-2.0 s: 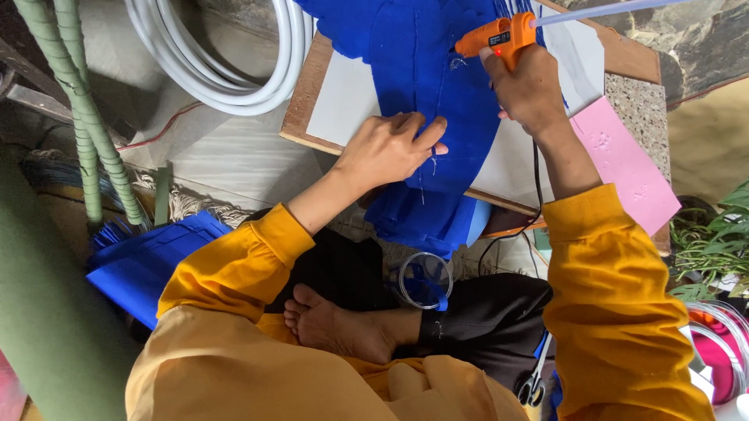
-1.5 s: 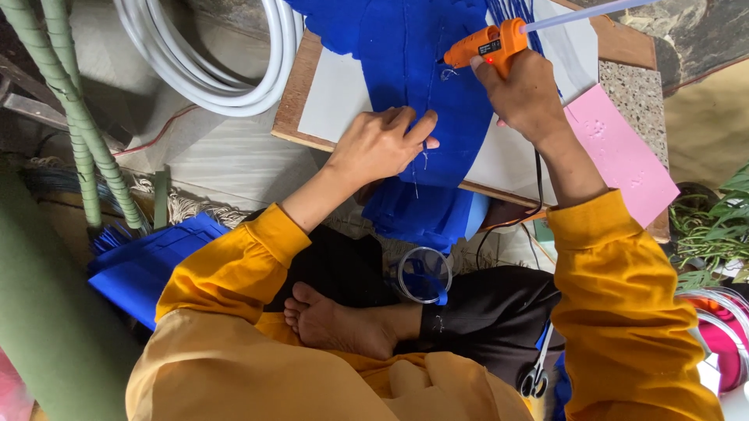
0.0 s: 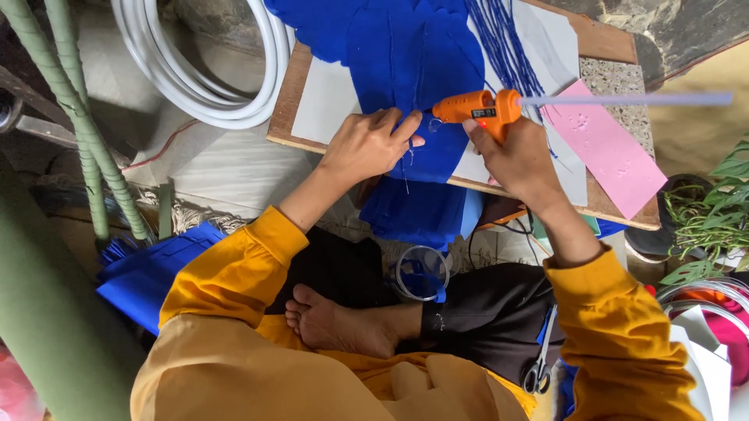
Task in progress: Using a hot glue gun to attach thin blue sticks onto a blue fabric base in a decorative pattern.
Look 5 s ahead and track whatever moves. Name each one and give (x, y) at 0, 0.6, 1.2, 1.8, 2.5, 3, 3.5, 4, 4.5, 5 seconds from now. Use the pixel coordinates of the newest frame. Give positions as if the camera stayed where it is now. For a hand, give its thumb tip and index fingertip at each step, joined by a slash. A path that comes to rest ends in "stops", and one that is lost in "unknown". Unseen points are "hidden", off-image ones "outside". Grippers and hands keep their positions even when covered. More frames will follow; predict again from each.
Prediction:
orange hot glue gun: (486, 110) (474, 108) (478, 133) (478, 164) (533, 195) (672, 134) (650, 141) stops
thin blue stick: (418, 91) (415, 88) (415, 88) (413, 91) (413, 87) (412, 80) (421, 87) (434, 80) (424, 87) (422, 94)
left hand: (415, 137)/(415, 117) (414, 137)/(413, 120) (412, 134)/(412, 120) (420, 134)/(410, 117) (422, 133)/(413, 112) (425, 139)/(421, 107) (444, 144)/(427, 109) (439, 158)/(417, 129) (407, 42)/(434, 21) (431, 53)/(428, 23)
right hand: (473, 123)/(484, 135) (463, 123)/(478, 129) (470, 149)/(487, 154) (462, 183)/(492, 193) (514, 210)/(498, 216) (653, 149)/(656, 154) (643, 189)/(676, 188) (452, 161)/(449, 159) (444, 164)/(442, 166) (433, 162)/(434, 165)

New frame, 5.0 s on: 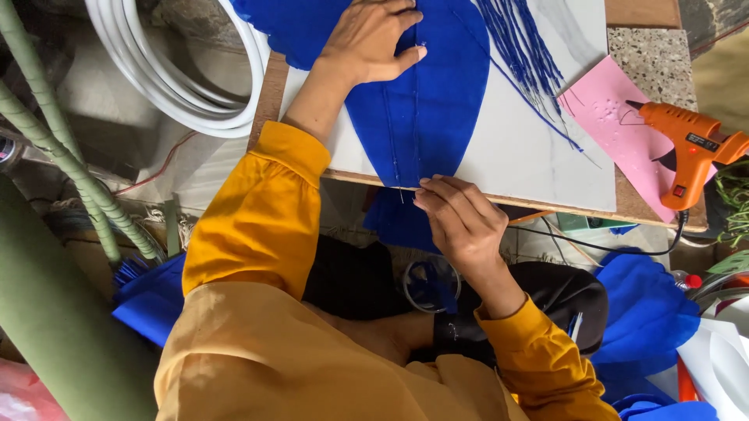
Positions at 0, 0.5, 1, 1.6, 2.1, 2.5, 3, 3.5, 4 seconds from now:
blue fabric petal: (419, 84) (419, 84) (419, 84) (419, 84) (419, 84) (419, 84) (419, 84) (420, 102) (414, 99)
left hand: (423, 47)/(418, 10) (422, 73)/outside (420, 58)/(417, 13) (417, 152)/(416, 106) (422, 150)/(413, 106) (422, 150)/(414, 103) (422, 151)/(413, 102) (371, 82)/(388, 64) (381, 67)/(406, 50)
right hand: (419, 192)/(420, 195) (412, 191)/(409, 199) (408, 197)/(410, 200) (416, 197)/(416, 199) (414, 192)/(418, 197) (411, 194)/(413, 197) (414, 207)/(419, 194) (484, 170)/(471, 145) (444, 120)/(425, 99)

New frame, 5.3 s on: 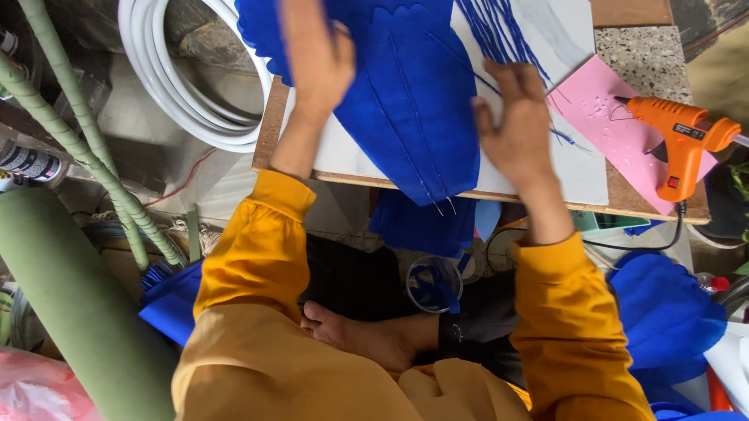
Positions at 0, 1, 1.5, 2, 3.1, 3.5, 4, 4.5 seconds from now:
blue fabric petal: (407, 103) (404, 115) (420, 119) (441, 118) stops
thin blue stick: (489, 85) (495, 95) (503, 85) (558, 83) (560, 119) (473, 93) (460, 96) (467, 101)
left hand: (338, 23)/outside (373, 187)/(377, 148) (399, 201)/(411, 169) (340, 114)/(325, 73) (387, 143)/(384, 101) (362, 56)/(381, 49) (379, 41)/(411, 18) (412, 60)/(426, 21)
right hand: (479, 99)/(485, 60) (534, 120)/(531, 115) (541, 117)/(536, 115) (601, 93)/(596, 104) (561, 125)/(554, 118) (505, 124)/(499, 115) (488, 136)/(482, 120) (490, 138)/(484, 122)

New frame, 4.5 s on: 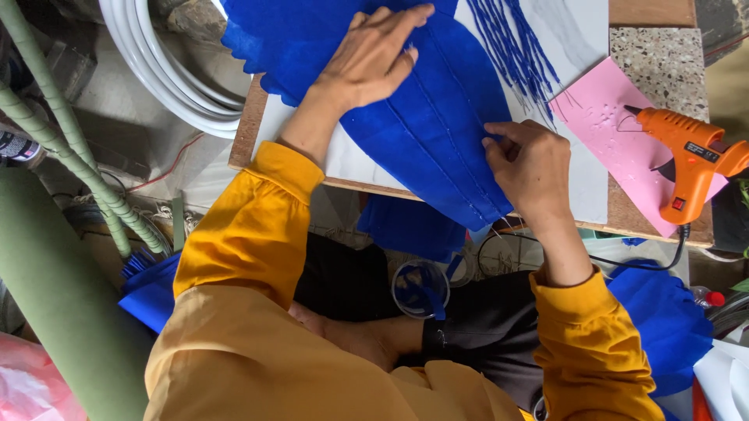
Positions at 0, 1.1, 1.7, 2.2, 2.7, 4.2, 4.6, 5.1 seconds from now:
thin blue stick: (467, 103) (478, 125) (484, 128) (486, 122) (481, 127) (466, 119) stops
left hand: (411, 51)/(428, 8) (428, 83)/(445, 54) (430, 78)/(451, 53) (491, 100)/(447, 65) (492, 122)/(448, 55) (488, 120)/(452, 47) (488, 119)/(451, 50) (459, 76)/(451, 59)
right hand: (490, 143)/(485, 125) (557, 145)/(555, 129) (526, 231)/(527, 207) (538, 229)/(527, 196) (542, 229)/(521, 178) (590, 222)/(582, 196) (546, 187)/(527, 172) (516, 117)/(506, 97)

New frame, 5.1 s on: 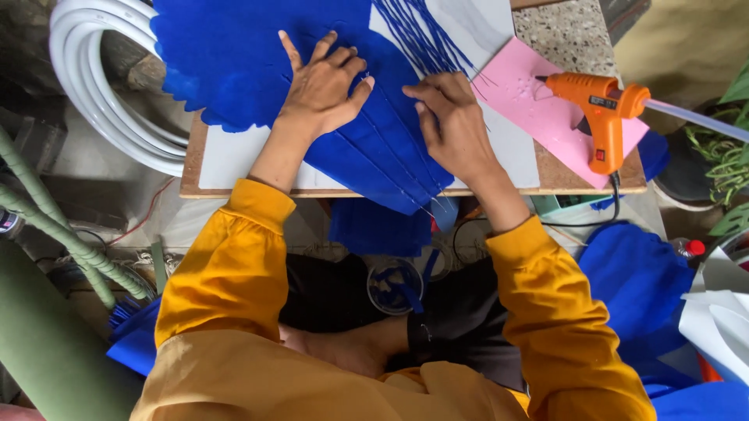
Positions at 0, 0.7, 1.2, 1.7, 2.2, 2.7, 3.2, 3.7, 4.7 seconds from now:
orange hot glue gun: (600, 97) (600, 97) (600, 97) (600, 97) (600, 97) (600, 97) (600, 97) (601, 94) (451, 4)
left hand: (371, 78)/(366, 66) (308, 28)/(316, 7) unknown
right hand: (419, 103)/(406, 88) (401, 125)/(383, 106) (394, 123)/(378, 100) (397, 123)/(380, 102) (399, 123)/(380, 104) (406, 108)/(384, 91) (567, 193)/(559, 178) (574, 127)/(605, 122) (428, 33)/(446, 51)

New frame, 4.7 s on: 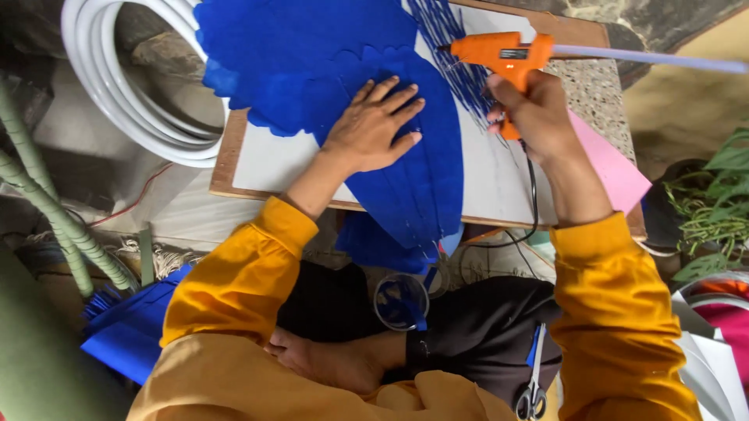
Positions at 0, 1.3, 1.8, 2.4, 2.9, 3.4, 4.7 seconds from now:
orange hot glue gun: (509, 53) (447, 46) (458, 34) (613, 7) (631, 143) (621, 147) (621, 147)
left hand: (421, 136)/(423, 100) (417, 136)/(417, 102) (416, 135)/(418, 102) (416, 136)/(420, 101) (420, 134)/(424, 101) (421, 134)/(424, 92) (399, 130)/(413, 96)
right hand: (488, 77)/(503, 96) (440, 72)/(455, 83) (444, 57)/(449, 67) (579, 51)/(566, 33) (611, 159)/(611, 166) (651, 189)/(661, 188) (434, 150)/(426, 135)

